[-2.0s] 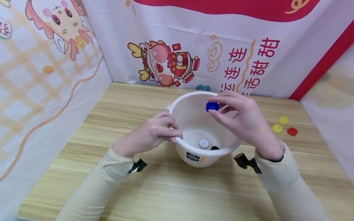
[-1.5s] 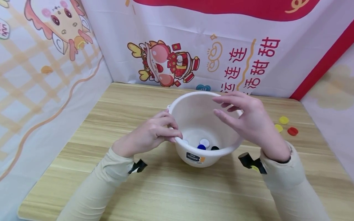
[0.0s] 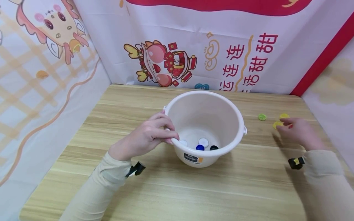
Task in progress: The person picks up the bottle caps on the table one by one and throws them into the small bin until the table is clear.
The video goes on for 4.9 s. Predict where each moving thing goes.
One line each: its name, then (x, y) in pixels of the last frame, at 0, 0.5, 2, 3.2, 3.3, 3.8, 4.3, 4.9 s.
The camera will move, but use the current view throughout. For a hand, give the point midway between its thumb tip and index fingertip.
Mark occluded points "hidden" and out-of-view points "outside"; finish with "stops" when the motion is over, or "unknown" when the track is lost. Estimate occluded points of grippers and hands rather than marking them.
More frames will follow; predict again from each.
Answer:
yellow bottle cap: (278, 125) (278, 125) (271, 115) (262, 104) (260, 105) (252, 109) (246, 112) (238, 117)
right hand: (274, 123) (275, 125) (265, 114) (257, 103) (255, 104) (248, 109) (242, 113) (234, 119)

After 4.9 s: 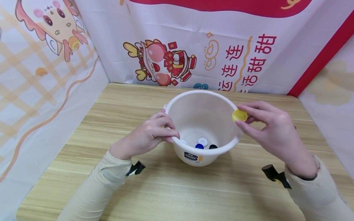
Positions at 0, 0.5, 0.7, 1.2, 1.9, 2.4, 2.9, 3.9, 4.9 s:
yellow bottle cap: (240, 116) (232, 120) (230, 121) (227, 117) hidden hidden hidden hidden hidden
red bottle cap: hidden (289, 128) (289, 128) (289, 128) (289, 128) (289, 128) (289, 128) (291, 124) (288, 119)
right hand: (234, 118) (228, 123) (226, 123) (223, 120) (226, 109) (272, 90) (286, 112) (282, 125) (280, 121)

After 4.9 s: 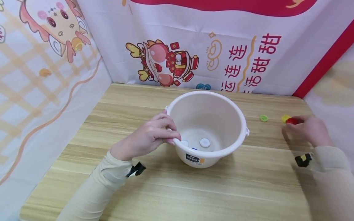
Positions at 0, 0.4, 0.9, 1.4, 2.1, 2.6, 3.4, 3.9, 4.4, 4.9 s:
red bottle cap: (292, 122) (284, 110) (273, 104) (263, 101) (246, 100) (226, 99) (203, 102) (200, 115) (210, 134) (210, 134)
right hand: (284, 123) (277, 111) (266, 104) (255, 102) (238, 103) (218, 104) (195, 105) (195, 107) (211, 97) (248, 96)

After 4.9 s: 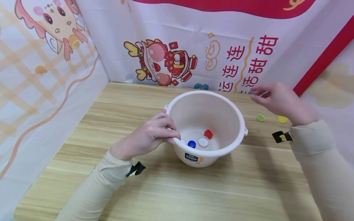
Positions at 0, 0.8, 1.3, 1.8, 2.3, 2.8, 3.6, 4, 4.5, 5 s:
green bottle cap: (261, 118) hidden hidden hidden (262, 116) (264, 116) (267, 97) (263, 86) (241, 89) (220, 94)
right hand: (246, 96) (231, 116) (232, 116) (246, 113) (253, 117) (256, 117) (257, 98) (252, 88) (232, 93) (212, 99)

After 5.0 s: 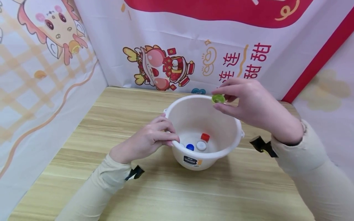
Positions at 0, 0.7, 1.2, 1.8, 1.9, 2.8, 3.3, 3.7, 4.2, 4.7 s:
green bottle cap: (218, 98) (205, 102) (190, 131) stops
yellow bottle cap: (278, 122) (278, 122) (278, 122) (278, 122) (278, 122) (277, 122) (278, 122) (278, 121) (273, 112) (267, 104)
right hand: (211, 103) (198, 106) (199, 104) (254, 95) (262, 99) (273, 122) (273, 123) (272, 120) (265, 111) (261, 104)

